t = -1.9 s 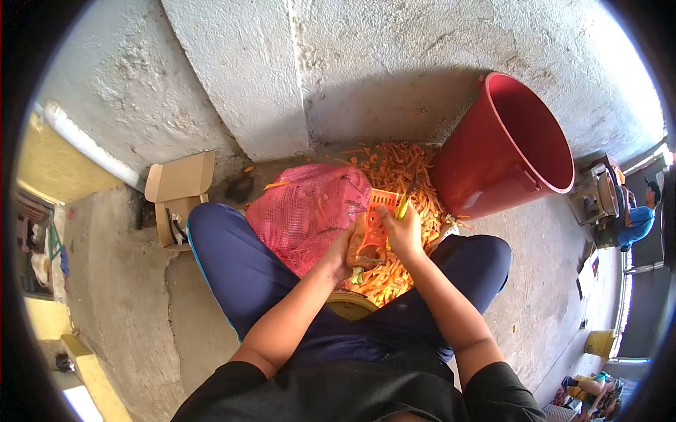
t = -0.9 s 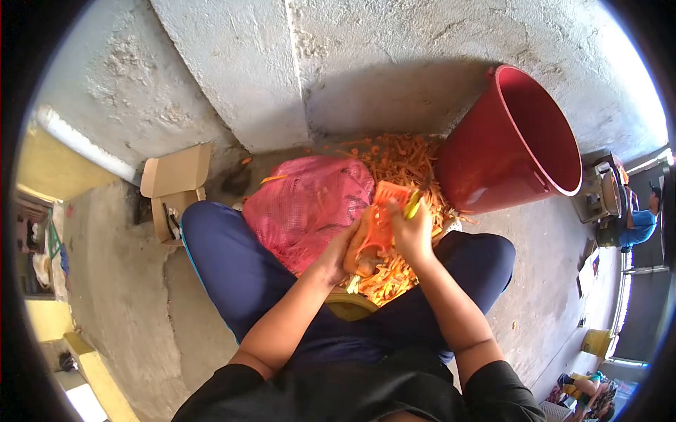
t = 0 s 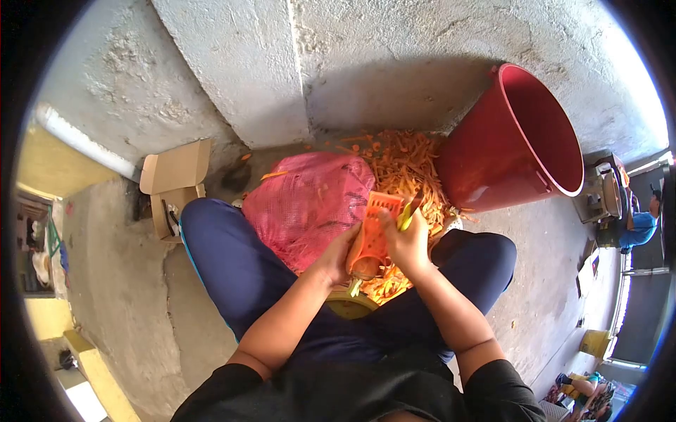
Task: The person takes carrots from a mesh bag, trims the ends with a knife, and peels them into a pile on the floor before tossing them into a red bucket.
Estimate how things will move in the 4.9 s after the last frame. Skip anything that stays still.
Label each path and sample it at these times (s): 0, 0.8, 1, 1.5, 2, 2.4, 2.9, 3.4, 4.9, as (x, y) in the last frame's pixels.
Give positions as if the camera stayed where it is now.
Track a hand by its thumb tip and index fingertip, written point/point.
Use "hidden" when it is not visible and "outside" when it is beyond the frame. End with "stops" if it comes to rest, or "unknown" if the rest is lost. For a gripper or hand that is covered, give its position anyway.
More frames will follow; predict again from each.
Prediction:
orange carrot: (357, 253) (368, 248) (357, 252) (374, 262) (364, 264) (377, 263) (364, 262) (365, 253) (376, 264)
orange plastic grater-peeler: (375, 230) (423, 188) (381, 226) (439, 177) (373, 233) (438, 175) (373, 231) (403, 208) (437, 178)
yellow-handled knife: (408, 212) (455, 179) (423, 210) (462, 169) (404, 216) (467, 168) (403, 216) (448, 192) (464, 171)
left hand: (362, 223)/(383, 228) (362, 226)/(382, 235) (360, 221)/(382, 228) (366, 234)/(386, 250) (359, 223)/(380, 228) (372, 239)/(389, 246) (357, 221)/(378, 226) (361, 230)/(383, 242) (369, 237)/(385, 245)
right hand: (379, 210)/(386, 201) (433, 172)/(436, 172) (389, 207)/(395, 199) (449, 163)/(456, 167) (379, 214)/(387, 203) (451, 159)/(457, 164) (380, 210)/(391, 200) (417, 188)/(420, 187) (449, 162)/(456, 166)

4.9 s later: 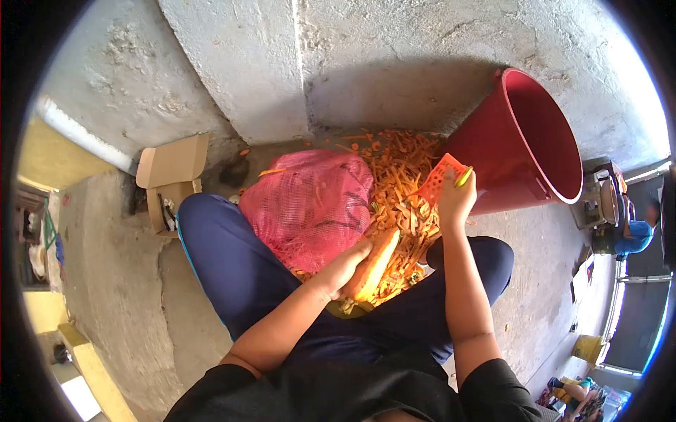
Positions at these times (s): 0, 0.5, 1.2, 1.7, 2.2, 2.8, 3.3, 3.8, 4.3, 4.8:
orange carrot: (373, 267) (360, 264) (360, 251) (374, 268) (360, 270) (367, 257) (361, 269) (368, 255) (360, 244) (362, 257)
orange plastic grater-peeler: (437, 181) (369, 237) (395, 215) (432, 187) (368, 238) (430, 194) (370, 236) (443, 185) (389, 220) (378, 229)
yellow-handled knife: (465, 176) (406, 223) (438, 201) (461, 182) (403, 222) (472, 186) (404, 222) (479, 180) (429, 204) (413, 211)
left hand: (367, 239)/(383, 248) (355, 226)/(378, 229) (357, 227)/(380, 233) (370, 240)/(388, 255) (355, 228)/(375, 231) (360, 233)/(378, 244) (358, 227)/(377, 230) (374, 247)/(384, 243) (353, 224)/(373, 228) (355, 221)/(379, 229)
right hand: (451, 166)/(456, 170) (378, 217)/(386, 207) (407, 198)/(410, 193) (446, 172)/(452, 173) (374, 218)/(382, 206) (447, 177)/(448, 176) (379, 217)/(388, 208) (459, 171)/(462, 172) (397, 203)/(399, 198) (387, 209)/(395, 201)

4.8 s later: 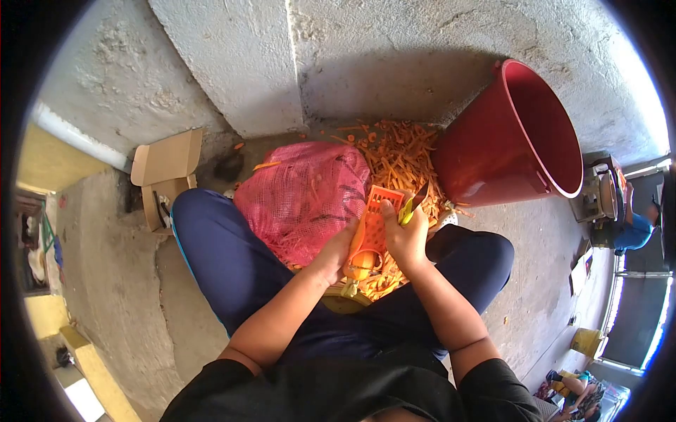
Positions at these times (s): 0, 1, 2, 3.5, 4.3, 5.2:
orange carrot: (358, 253) (355, 249) (361, 246) (358, 243) (354, 232) (352, 228)
orange plastic grater-peeler: (374, 225) (386, 212) (421, 191) (378, 264) (397, 242) (395, 264)
yellow-handled knife: (411, 206) (425, 195) (448, 176) hidden (403, 194) (375, 229)
left hand: (351, 216)/(376, 224) (345, 219)/(372, 233) (375, 256)/(370, 239) (374, 255)/(369, 233) (361, 253)/(357, 218) (355, 248)/(357, 220)
right hand: (383, 204)/(392, 195) (397, 193)/(400, 188) (428, 172)/(429, 171) (352, 237)/(345, 242) (388, 210)/(382, 210) (377, 240)/(380, 236)

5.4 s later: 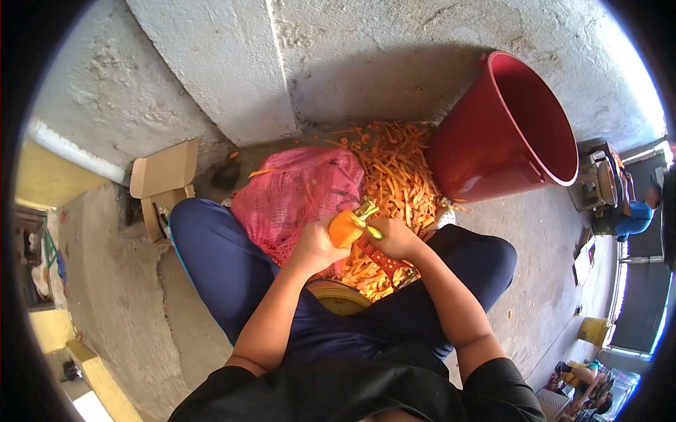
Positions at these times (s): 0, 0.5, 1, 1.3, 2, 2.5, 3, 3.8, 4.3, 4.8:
orange carrot: (345, 229) (348, 235) (351, 237) (350, 237) (355, 236) (378, 233) (569, 96) hidden hidden hidden
orange plastic grater-peeler: (389, 263) (388, 267) (388, 265) (387, 264) (382, 274) (394, 261) (398, 250) (413, 163) (402, 158) (400, 159)
yellow-handled knife: (369, 229) (367, 232) (367, 230) (367, 230) hidden hidden hidden (418, 137) (407, 134) (404, 135)
pink mesh bag: (297, 202) (297, 202) (297, 202) (297, 202) (297, 202) (297, 202) (297, 202) (297, 202) (308, 193) (310, 189)
left hand: (349, 245)/(347, 219) (351, 257)/(353, 232) (354, 258)/(355, 238) (353, 259)/(355, 237) (334, 210)/(370, 224) (381, 245)/(368, 231) (500, 135)/(496, 132) (337, 187)/(338, 184) (322, 200)/(325, 195) (300, 144)/(302, 141)
right hand: (369, 238)/(373, 234) (369, 246)/(372, 241) (370, 243)/(370, 238) (368, 244)/(369, 237) (365, 259)/(363, 259) (388, 247)/(385, 248) (395, 227)/(396, 226) (417, 145)/(422, 144) (405, 140)/(412, 142) (403, 142)/(407, 143)

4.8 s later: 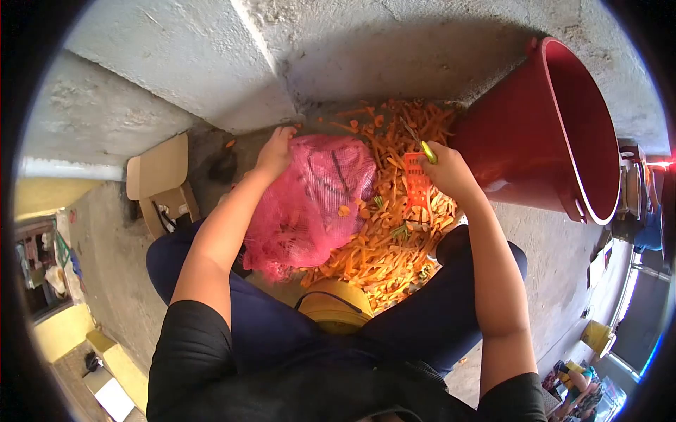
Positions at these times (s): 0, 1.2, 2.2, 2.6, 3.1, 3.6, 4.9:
orange carrot: hidden hidden hidden hidden (259, 267) (294, 289) (333, 304)
orange plastic grater-peeler: (416, 180) (414, 182) (410, 183) (414, 180) (427, 192) (432, 211) (360, 304)
yellow-handled knife: (425, 148) (422, 149) (417, 151) (423, 150) (432, 160) (467, 187) (410, 278)
left hand: (293, 147)/(295, 143) (291, 228)/(292, 224) (283, 222)/(281, 220) (282, 227)/(279, 225) (245, 256)/(246, 244) (276, 247)/(296, 262) (327, 285)/(353, 284)
right hand: (422, 159)/(427, 158) (418, 160)/(424, 160) (414, 161)/(421, 161) (418, 160)/(425, 159) (431, 174)/(437, 171) (445, 187)/(438, 188) (363, 281)/(365, 273)

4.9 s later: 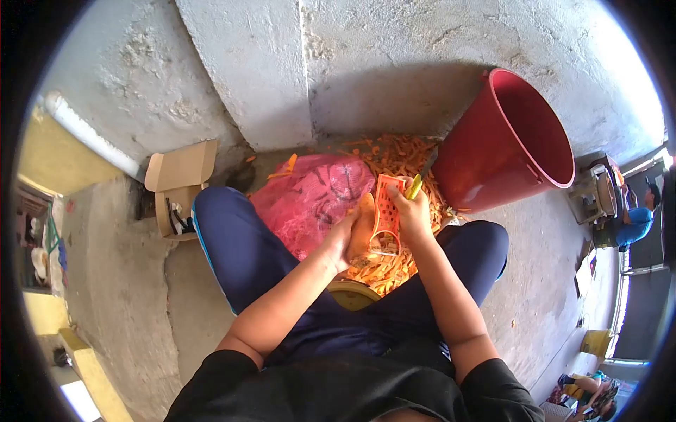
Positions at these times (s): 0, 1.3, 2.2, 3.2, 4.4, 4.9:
orange plastic grater-peeler: (387, 211) (374, 210) (409, 185) (391, 189) (440, 163) (371, 212)
yellow-handled knife: (419, 180) (402, 185) (442, 175) (422, 172) (470, 156) (403, 191)
left hand: (359, 209)/(377, 212) (359, 206)/(378, 213) (357, 206)/(380, 215) (362, 211)/(384, 220) (363, 217)/(386, 233) (360, 209)/(379, 213)
right hand: (390, 186)/(389, 184) (381, 186)/(386, 187) (421, 168)/(422, 168) (400, 169)/(404, 170) (454, 146)/(458, 150) (377, 188)/(382, 187)

